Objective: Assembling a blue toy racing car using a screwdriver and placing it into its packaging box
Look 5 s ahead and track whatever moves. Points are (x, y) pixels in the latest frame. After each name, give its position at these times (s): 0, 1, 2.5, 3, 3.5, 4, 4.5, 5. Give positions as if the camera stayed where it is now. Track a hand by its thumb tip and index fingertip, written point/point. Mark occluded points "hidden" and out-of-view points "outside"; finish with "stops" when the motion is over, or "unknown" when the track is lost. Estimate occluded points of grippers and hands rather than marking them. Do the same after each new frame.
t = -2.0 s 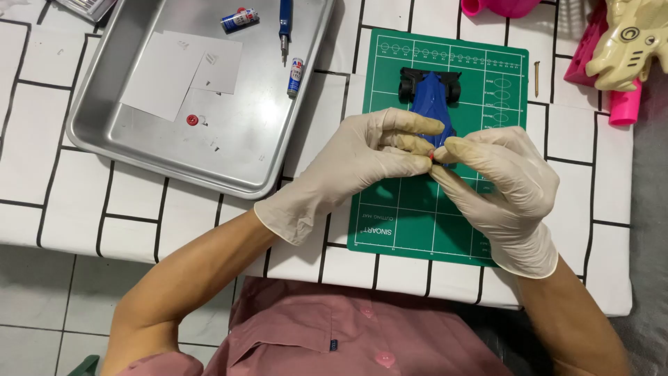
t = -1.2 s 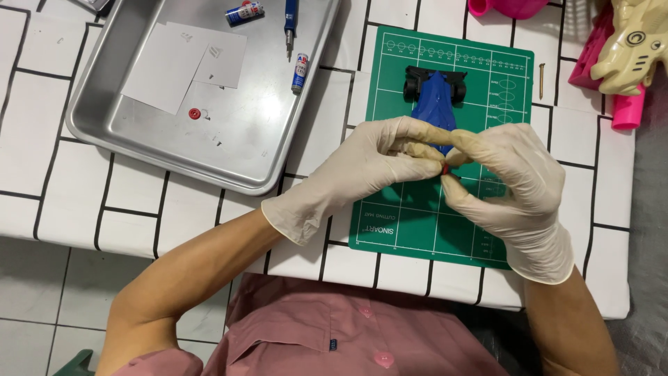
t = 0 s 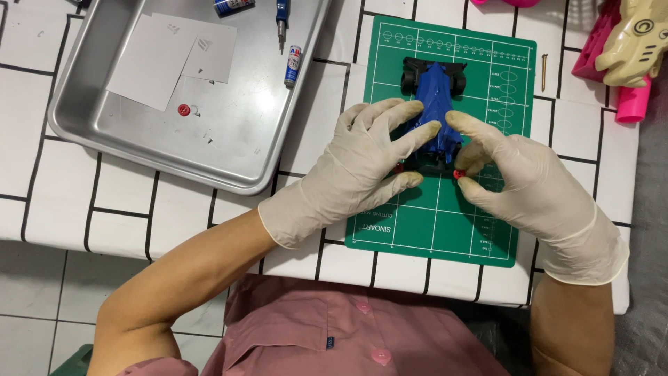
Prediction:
red plastic roller: (184, 110) (184, 110) (450, 159) (459, 159) (472, 106) (484, 63) (470, 59) (465, 65)
left hand: (425, 180)/(433, 125) (357, 78)/(369, 31) (443, 162)/(463, 132) (453, 163)/(468, 109) (452, 160)/(464, 107) (449, 161)/(444, 112) (445, 157)/(440, 115) (442, 157)/(438, 111)
right hand: (463, 179)/(451, 115) (481, 149)/(490, 102) (473, 142)/(500, 131) (448, 155)/(466, 136) (454, 145)/(474, 126) (482, 66)/(517, 3) (467, 63)/(495, 4) (465, 68)/(484, 15)

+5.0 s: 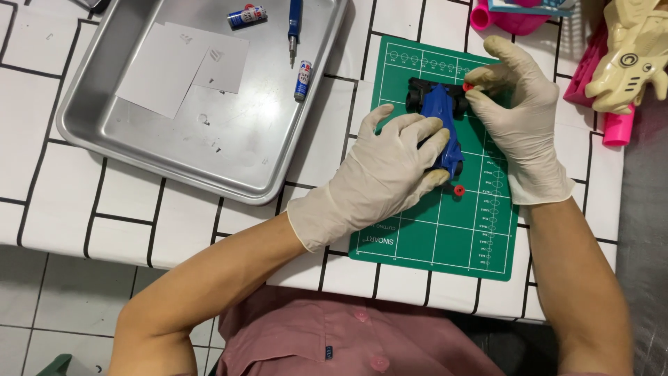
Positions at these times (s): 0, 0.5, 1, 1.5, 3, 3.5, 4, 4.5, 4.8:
sticker sheets: (178, 66) (178, 66) (178, 66) (178, 66) (197, 94) outside (187, 18) (162, 11) (148, 13)
left hand: (445, 173)/(444, 130) (447, 172)/(442, 133) (447, 173)/(430, 142) (242, 73)/(205, 22) (184, 89)/(172, 43) outside outside outside (229, 0)/outside
right hand: (468, 89)/(488, 43) (460, 91)/(483, 44) (463, 92)/(485, 48) (488, 83)/(501, 48) (486, 85)/(489, 56) (481, 85)/(485, 55) (482, 87)/(480, 63) stops

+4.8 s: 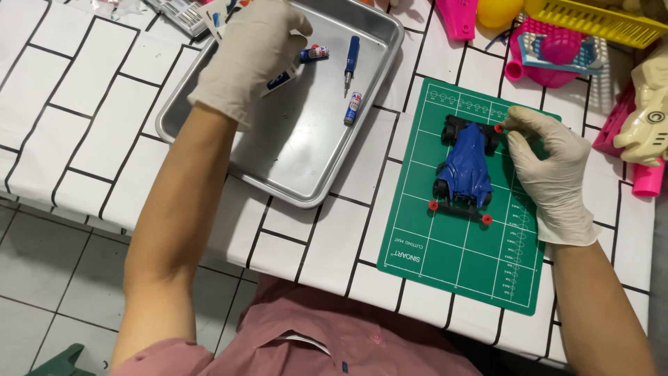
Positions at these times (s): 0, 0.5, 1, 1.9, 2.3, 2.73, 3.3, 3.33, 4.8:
red plastic roller: (315, 47) (325, 39) (336, 30) (443, 132) (454, 120) (451, 113) stops
left hand: (301, 41)/(309, 32) (310, 46)/(325, 48) (340, 27)/(341, 25) (432, 132)/(442, 108) (426, 135)/(439, 113) (409, 170)/(461, 156) (410, 170)/(458, 161) (410, 170)/(458, 161) (281, 108)/(285, 94)
right hand: (515, 130)/(513, 110) (515, 133)/(514, 112) (523, 130)/(526, 107) (433, 140)/(453, 105) (452, 119)/(464, 75) (456, 118)/(455, 67) (447, 119)/(439, 77) (446, 120)/(439, 77) (566, 88)/(575, 54)

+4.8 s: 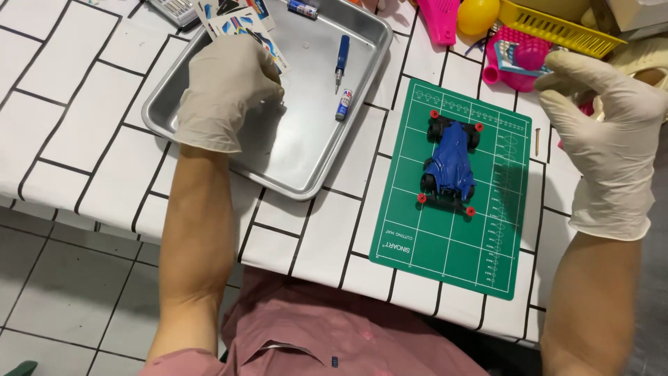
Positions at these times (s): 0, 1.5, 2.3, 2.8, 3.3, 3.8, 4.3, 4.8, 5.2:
blue screwdriver: (341, 61) (341, 61) (350, 49) (356, 41) (397, 50) (506, 154) (561, 149) (557, 174) (559, 176)
left hand: (274, 101)/(277, 87) (348, 69)/(354, 70) (395, 57)/(395, 56) (346, 66)/(344, 61) (377, 63)/(377, 59) (482, 166)/(485, 158) (473, 174)/(489, 167) (490, 176)/(496, 161) (478, 187)/(485, 163)
right hand: (544, 88)/(552, 56) (545, 101)/(555, 73) (526, 112)/(530, 86) (534, 113)/(538, 87) (528, 121)/(533, 86) (492, 161)/(506, 131) (550, 148)/(575, 112) (527, 184)/(586, 134) (526, 187)/(581, 142)

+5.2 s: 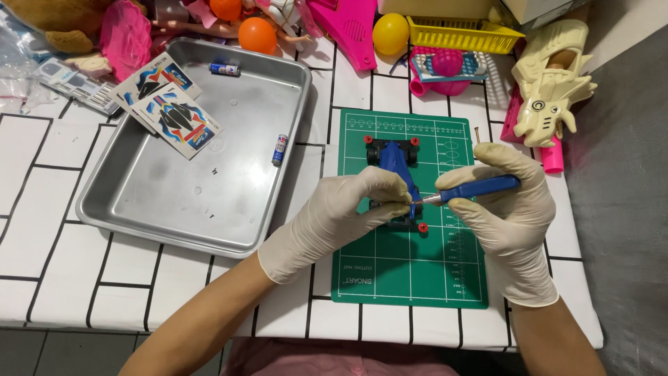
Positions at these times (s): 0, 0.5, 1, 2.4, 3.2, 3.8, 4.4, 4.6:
blue screwdriver: (470, 190) (465, 199) (458, 209) (399, 212) (390, 217) (386, 218) stops
left hand: (407, 211)/(402, 190) (401, 206)/(400, 202) (395, 204)/(406, 192) (363, 215)/(354, 224) (362, 218)/(360, 222) (364, 221)/(363, 224) stops
right hand: (447, 205)/(484, 151) (440, 210)/(476, 166) (445, 215)/(480, 176) (399, 215)/(405, 187) (387, 216)/(386, 196) (383, 219)/(382, 199) (386, 220)/(379, 203) (392, 214)/(384, 201)

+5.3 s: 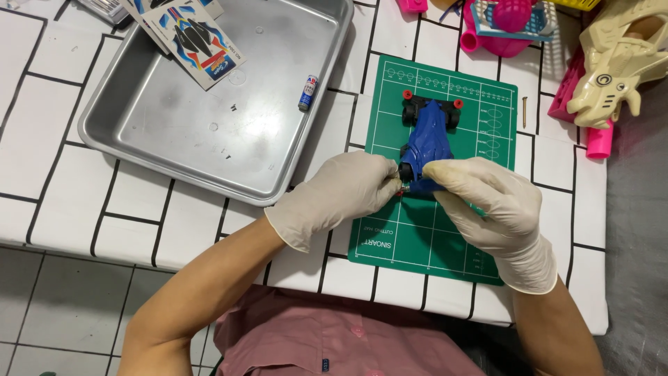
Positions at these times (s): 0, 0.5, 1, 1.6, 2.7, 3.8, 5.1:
blue screwdriver: (426, 185) (424, 186) (429, 186) (427, 189) (448, 184) (486, 175) (469, 197)
left hand: (396, 184)/(388, 191) (399, 185)/(387, 192) (399, 185)/(386, 191) (401, 184)/(386, 191) (398, 180)/(381, 190) (230, 109)/(235, 98) (369, 170)/(381, 180)
right hand: (434, 182)/(435, 171) (436, 181)/(437, 173) (445, 180)/(440, 167) (442, 183)/(438, 173) (442, 183)/(463, 153) (477, 178)/(516, 138) (464, 200)/(491, 169)

